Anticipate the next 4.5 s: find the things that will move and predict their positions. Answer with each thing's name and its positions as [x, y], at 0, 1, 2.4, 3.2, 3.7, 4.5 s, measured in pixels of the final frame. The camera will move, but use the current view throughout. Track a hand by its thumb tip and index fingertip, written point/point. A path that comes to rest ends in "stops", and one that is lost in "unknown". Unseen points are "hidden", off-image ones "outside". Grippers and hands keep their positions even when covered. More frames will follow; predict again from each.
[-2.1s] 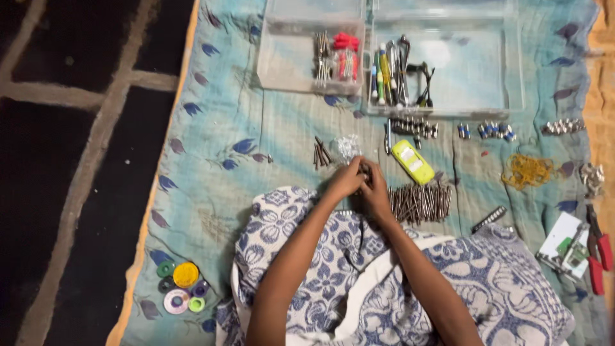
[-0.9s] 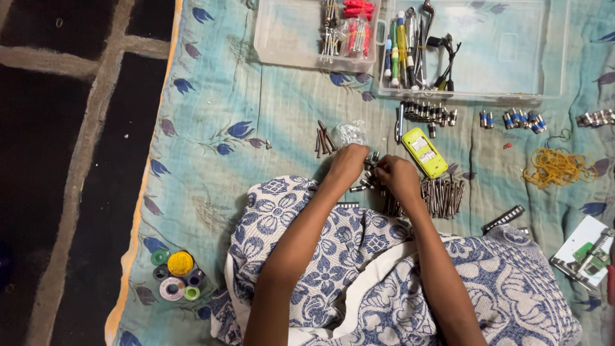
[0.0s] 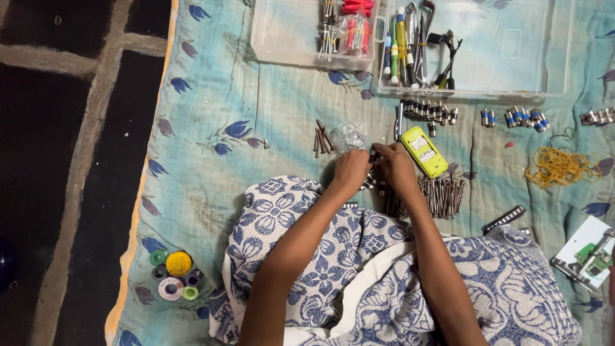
left hand: [370, 165]/[364, 162] [365, 164]/[363, 160] [367, 162]/[370, 162] [367, 159]/[371, 154] [363, 157]/[369, 156] [369, 157]/[373, 151]
right hand: [379, 163]/[375, 145] [372, 166]/[375, 154] [379, 162]/[374, 144] [375, 164]/[378, 151] [373, 165]/[376, 147] [381, 167]/[382, 134]

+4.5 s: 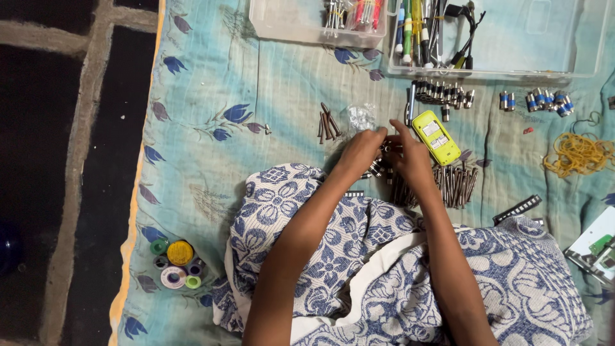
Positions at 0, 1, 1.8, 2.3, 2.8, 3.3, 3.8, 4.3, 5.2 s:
bunch of black and silver connectors: [385, 147] [388, 149] [387, 148] [429, 132] [470, 91] [483, 98] stops
left hand: [377, 145]/[381, 139] [378, 144]/[384, 141] [379, 142]/[384, 130] [425, 131]/[421, 124] [468, 93]/[463, 90] [384, 137]/[382, 140] [355, 169]/[360, 157] [357, 170]/[353, 169] [372, 163]/[365, 159]
right hand: [390, 156]/[392, 121] [384, 157]/[390, 138] [386, 152]/[383, 138] [428, 136]/[427, 124] [474, 97]/[467, 86] [473, 125]/[472, 114] [383, 173]/[383, 156] [371, 173]/[380, 158] [374, 160]/[375, 150]

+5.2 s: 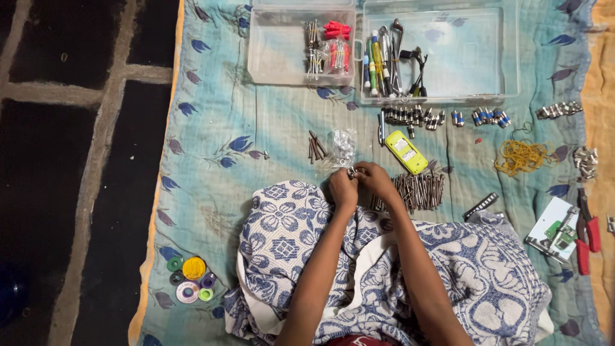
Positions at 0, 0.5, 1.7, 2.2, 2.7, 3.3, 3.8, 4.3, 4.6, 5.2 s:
bunch of black and silver connectors: [353, 173] [428, 125] [440, 127] stops
bundle of long rusty nails: [430, 190] [430, 190] [432, 188] [432, 187] [432, 185] [425, 187] [431, 181] [440, 173] stops
left hand: [355, 177]/[349, 174] [429, 135]/[420, 127] [381, 179]/[379, 179] [429, 232]/[422, 224] [459, 304]/[448, 303] [417, 235]/[418, 246] [427, 147]/[433, 156] [440, 146]/[444, 160] [436, 144]/[446, 162] [444, 153]/[442, 160]
right hand: [357, 175]/[356, 167] [429, 131]/[427, 123] [430, 186]/[442, 187] [422, 187]/[444, 182] [422, 187]/[443, 179] [434, 185]/[439, 185] [433, 186]/[434, 185] [428, 181]/[429, 179] [430, 183]/[432, 181] [428, 178]/[440, 170]

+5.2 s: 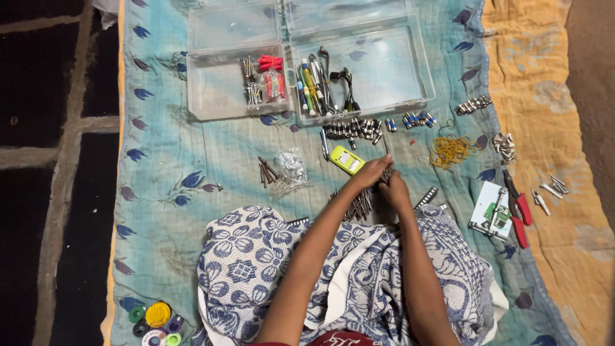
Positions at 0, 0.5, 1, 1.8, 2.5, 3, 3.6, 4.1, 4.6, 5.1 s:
bundle of long rusty nails: [386, 177] [386, 182] [384, 181] [405, 172] [387, 180] [367, 178] [360, 175] [360, 174] [361, 169] [367, 188]
left hand: [389, 156]/[391, 163] [398, 161]/[402, 161] [402, 159]/[403, 162] [366, 158]/[388, 160] [372, 164]/[387, 167] [351, 162]/[377, 168] [345, 165]/[361, 170] [348, 166]/[361, 169] [351, 161]/[362, 169] [364, 172]/[373, 178]
right hand: [382, 182]/[391, 173] [380, 176]/[378, 170] [377, 175]/[380, 161] [389, 165]/[405, 163] [375, 169]/[385, 169] [356, 171]/[368, 169] [346, 170]/[358, 170] [346, 172]/[354, 170] [351, 174]/[366, 153] [361, 169]/[369, 174]

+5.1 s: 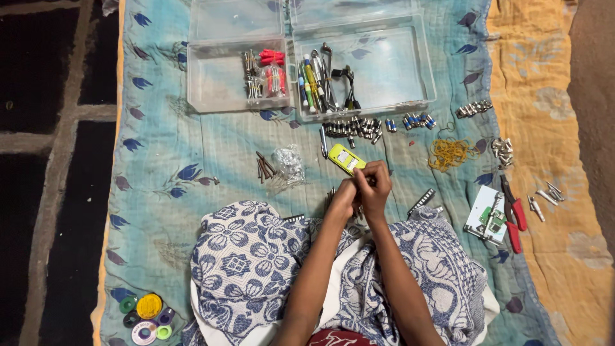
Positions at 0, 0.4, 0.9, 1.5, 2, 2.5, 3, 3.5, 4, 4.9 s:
bundle of long rusty nails: [361, 190] [370, 184] hidden hidden hidden [367, 173] [393, 169] [391, 164] [391, 169] [373, 168]
yellow rubber band: hidden hidden hidden hidden hidden hidden hidden [430, 158] [425, 170] [428, 176]
left hand: [360, 175]/[368, 180] [359, 171]/[369, 177] [349, 174]/[357, 190] [351, 178]/[362, 176] [353, 175]/[365, 172] [362, 165]/[370, 182] [389, 161]/[392, 177] [387, 155]/[392, 175] [388, 160]/[392, 181] [369, 159]/[376, 178]
right hand: [356, 171]/[364, 176] [362, 168]/[370, 174] [357, 175]/[361, 179] [342, 179]/[352, 177] [351, 174]/[356, 169] [419, 143]/[426, 130] [460, 138]/[460, 132] [433, 151]/[439, 153] [441, 151]/[442, 155] [440, 176]/[435, 154]

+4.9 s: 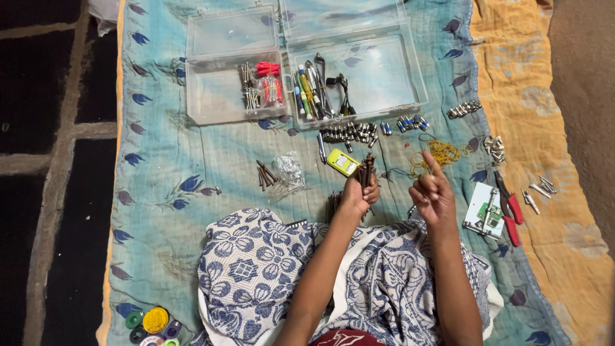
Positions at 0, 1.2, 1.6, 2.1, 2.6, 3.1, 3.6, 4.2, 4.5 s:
bundle of long rusty nails: [366, 173] [398, 183] [392, 185] [387, 191] [385, 223] [371, 208] [364, 196] [351, 194] [355, 194]
yellow rubber band: [420, 177] [401, 182] [393, 183] [382, 192] [389, 201] [388, 198] [376, 189] [356, 195] [356, 194]
left hand: [362, 165]/[370, 182] [382, 178]/[388, 190] [377, 178]/[381, 198] [374, 182]/[379, 186] [381, 207]/[377, 221] [368, 192]/[370, 216] [367, 188]/[369, 205] [345, 183]/[352, 186] [341, 190]/[344, 205]
right hand: [432, 177]/[425, 155] [386, 194]/[398, 164] [373, 193]/[391, 170] [380, 200]/[381, 182] [399, 169]/[401, 173] [426, 171]/[423, 172] [395, 179]/[393, 160] [349, 212]/[360, 173] [340, 206]/[366, 173]

